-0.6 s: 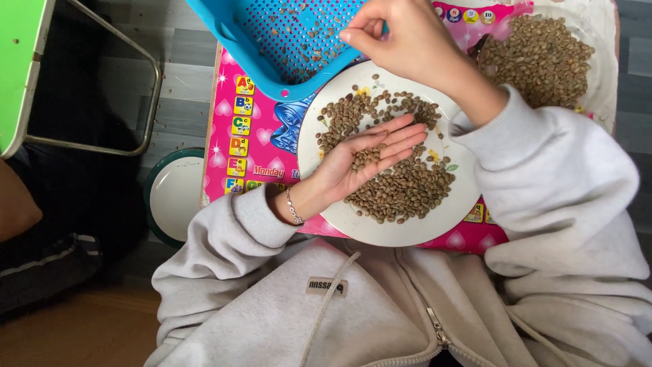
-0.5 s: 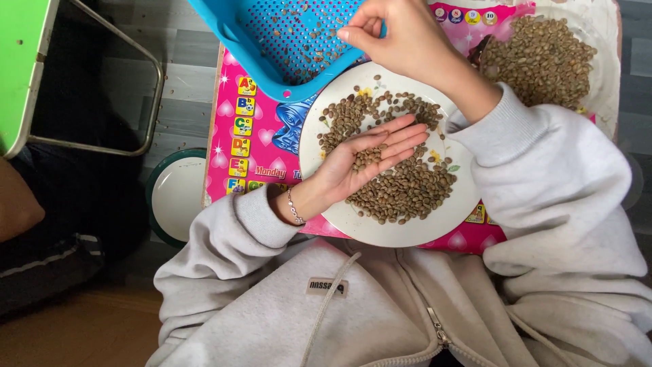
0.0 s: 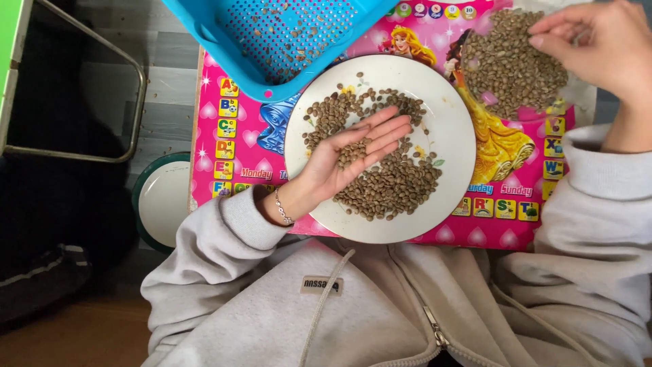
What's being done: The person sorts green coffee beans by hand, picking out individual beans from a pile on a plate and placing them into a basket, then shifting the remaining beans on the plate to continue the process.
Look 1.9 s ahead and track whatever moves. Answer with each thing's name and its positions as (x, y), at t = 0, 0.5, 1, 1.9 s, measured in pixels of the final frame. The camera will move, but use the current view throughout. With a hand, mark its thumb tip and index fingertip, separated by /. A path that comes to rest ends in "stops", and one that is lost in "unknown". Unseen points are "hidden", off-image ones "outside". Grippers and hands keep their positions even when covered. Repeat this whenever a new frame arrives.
right hand: (540, 40)/(539, 28) (538, 80)/(536, 61) (535, 49)/(536, 39) (556, 18)/(530, 34)

